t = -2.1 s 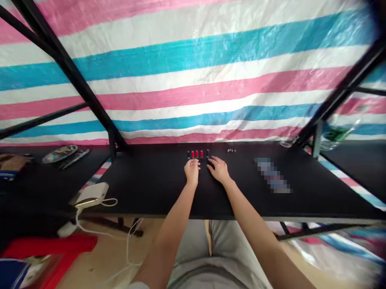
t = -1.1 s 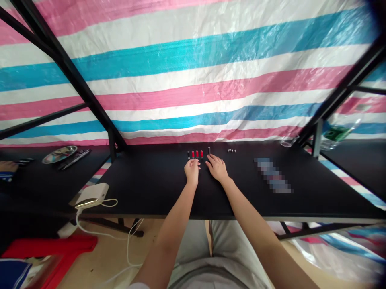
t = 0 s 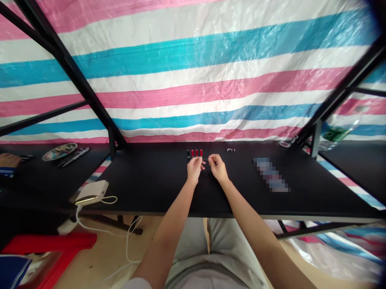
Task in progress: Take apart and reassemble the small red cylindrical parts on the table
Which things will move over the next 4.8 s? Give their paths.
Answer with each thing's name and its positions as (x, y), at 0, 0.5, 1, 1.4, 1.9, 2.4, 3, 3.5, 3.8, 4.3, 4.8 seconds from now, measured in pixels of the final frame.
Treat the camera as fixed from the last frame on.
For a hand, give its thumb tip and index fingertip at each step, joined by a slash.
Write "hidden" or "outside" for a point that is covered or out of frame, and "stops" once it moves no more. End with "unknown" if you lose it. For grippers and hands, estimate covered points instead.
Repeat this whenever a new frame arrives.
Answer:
small black cylindrical part: (206, 161) (204, 160) (200, 160) (203, 161) (207, 163) (213, 145) stops
small red cylindrical part: (201, 153) (201, 153) (201, 153) (201, 153) (201, 153) (201, 153) (201, 153) (201, 153) (201, 153) (201, 152) (208, 160)
left hand: (202, 158)/(202, 159) (199, 156)/(200, 161) (195, 156)/(196, 159) (204, 159)/(203, 159) (205, 160)/(205, 160) (203, 161)/(205, 161) (203, 162)/(205, 162) (203, 162)/(205, 162) (204, 163)/(205, 158) (204, 156)/(203, 149) (204, 159)/(205, 158)
right hand: (211, 159)/(209, 158) (209, 160)/(207, 157) (207, 161)/(206, 161) (207, 161)/(206, 160) (205, 166)/(205, 165) (213, 148)/(214, 149) (213, 149)/(213, 148) (215, 151)/(215, 149) (217, 154)/(219, 149) (218, 161)/(218, 158) (215, 159)/(213, 163)

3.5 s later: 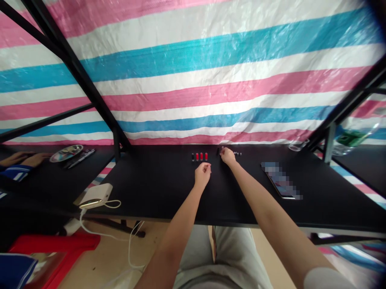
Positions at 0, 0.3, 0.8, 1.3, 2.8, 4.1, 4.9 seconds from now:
small red cylindrical part: (206, 156) (206, 156) (207, 155) (214, 164) (210, 162) (219, 154) (219, 151)
small translucent gray cap: hidden hidden hidden hidden (215, 163) (225, 153) (224, 151)
left hand: (209, 167)/(211, 166) (210, 168)/(211, 162) (210, 160)/(209, 153) (210, 164)/(211, 162) (209, 158)/(207, 160) (220, 157)/(218, 156) (219, 154)/(217, 153)
right hand: (221, 154)/(221, 153) (224, 158)/(225, 153) (225, 165)/(224, 162) (222, 164)/(219, 168) (214, 166)/(213, 164) (225, 158)/(224, 156) (222, 155)/(223, 155)

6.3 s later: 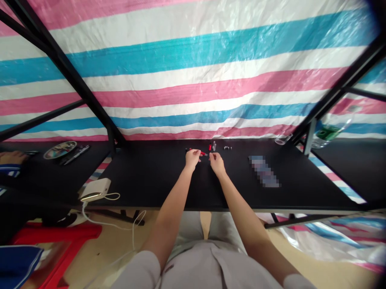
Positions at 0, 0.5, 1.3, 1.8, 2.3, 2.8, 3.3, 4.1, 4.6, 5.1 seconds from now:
small red cylindrical part: (201, 154) (206, 152) (203, 152) (207, 155) (210, 149) stops
small red cylindrical part: (191, 149) (191, 149) (191, 149) (191, 149) (191, 149) (191, 149) (191, 149) (196, 151) (199, 153) (208, 153)
small translucent gray cap: (205, 155) (209, 153) (209, 156) (216, 153) (215, 148) stops
small translucent gray cap: hidden hidden hidden hidden hidden hidden hidden hidden (203, 156) (211, 155)
left hand: (200, 151)/(202, 152) (206, 151)/(205, 151) (206, 153)/(204, 153) (209, 156)/(209, 156) (210, 151)/(210, 151) (210, 151)/(209, 151) (211, 152)/(209, 152) (197, 157)/(190, 145) (198, 150)/(199, 150) (209, 152)/(208, 152)
right hand: (210, 154)/(209, 156) (211, 150)/(208, 157) (210, 161)/(210, 159) (216, 155)/(217, 155) (215, 153)/(216, 152) (215, 152)/(215, 153) (214, 153)/(215, 153) (211, 157)/(211, 157) (210, 155)/(209, 157) (213, 152)/(211, 159)

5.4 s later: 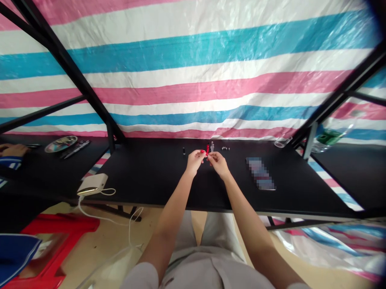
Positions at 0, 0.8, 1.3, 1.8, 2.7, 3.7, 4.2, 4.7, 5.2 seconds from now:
small black cylindrical part: (184, 151) (184, 151) (184, 151) (184, 151) (182, 149) (198, 156) (194, 152) (205, 155) (206, 157)
small translucent gray cap: hidden hidden hidden hidden hidden (200, 157) (199, 157) (213, 156) (213, 156)
left hand: (207, 153)/(206, 153) (207, 156)/(206, 155) (208, 155)/(207, 155) (208, 156)/(206, 155) (187, 150)/(184, 150) (198, 153)/(196, 153) (196, 152)/(194, 152) (206, 158)/(206, 158) (207, 159)/(206, 156)
right hand: (208, 157)/(208, 156) (215, 161)/(215, 160) (212, 157)/(213, 157) (212, 156)/(213, 156) (208, 159)/(208, 161) (202, 157)/(200, 159) (201, 160)/(201, 161) (213, 160)/(213, 161) (213, 160)/(213, 160)

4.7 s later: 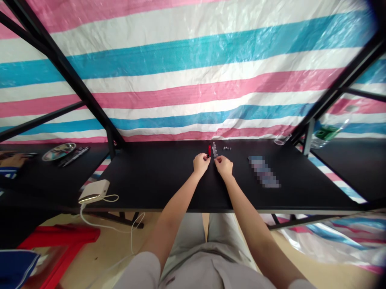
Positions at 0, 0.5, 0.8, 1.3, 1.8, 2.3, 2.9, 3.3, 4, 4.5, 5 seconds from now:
small black cylindrical part: (208, 156) (209, 157) (209, 158) (209, 158) (200, 154) (200, 151) (199, 150) (200, 153) (200, 153) (184, 153) (184, 152)
small translucent gray cap: (216, 157) (216, 157) (216, 156) (216, 156) (212, 157) (205, 154) (204, 153) (203, 156) hidden hidden hidden
left hand: (210, 159)/(209, 158) (210, 160)/(208, 157) (210, 159)/(211, 152) (209, 158)/(211, 156) (201, 154)/(200, 153) (197, 151)/(195, 150) (198, 151)/(197, 150) (202, 152)/(201, 151) (205, 156)/(203, 156) (186, 155)/(185, 155) (186, 156)/(184, 156)
right hand: (216, 160)/(216, 161) (216, 160)/(216, 160) (216, 160)/(216, 160) (216, 160)/(216, 160) (212, 160)/(213, 161) (206, 158)/(206, 159) (206, 159)/(206, 160) (205, 157)/(206, 159) (205, 158)/(205, 159) (206, 160)/(205, 159) (211, 161)/(210, 160)

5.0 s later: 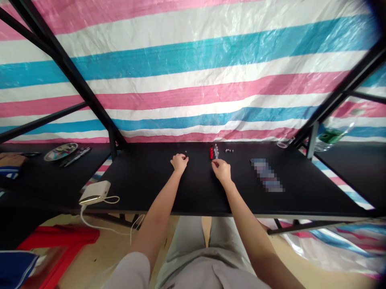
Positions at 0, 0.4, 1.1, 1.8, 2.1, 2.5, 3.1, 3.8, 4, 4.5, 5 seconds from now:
small red cylindrical part: (212, 157) (212, 157) (209, 156) (201, 155) (201, 154) (200, 153) (205, 155) (194, 155) (191, 155) stops
small translucent gray cap: (217, 156) (217, 156) (217, 156) (214, 154) (207, 155) (206, 154) (208, 157) hidden hidden hidden hidden
left hand: (188, 158)/(186, 158) (196, 157)/(194, 159) (207, 157)/(208, 157) (198, 157)/(197, 156) (198, 156)/(197, 155) (197, 155)/(196, 154) (202, 156)/(203, 150) (187, 160)/(185, 156) (187, 158)/(186, 157) (188, 157)/(187, 156) (199, 161)/(200, 160)
right hand: (214, 163)/(212, 162) (219, 163)/(217, 162) (215, 164)/(214, 159) (215, 158)/(215, 157) (212, 158)/(210, 156) (212, 157)/(210, 156) (208, 159)/(208, 156) (193, 158)/(194, 158) (191, 158)/(192, 158) (190, 157)/(191, 157) (210, 157)/(209, 155)

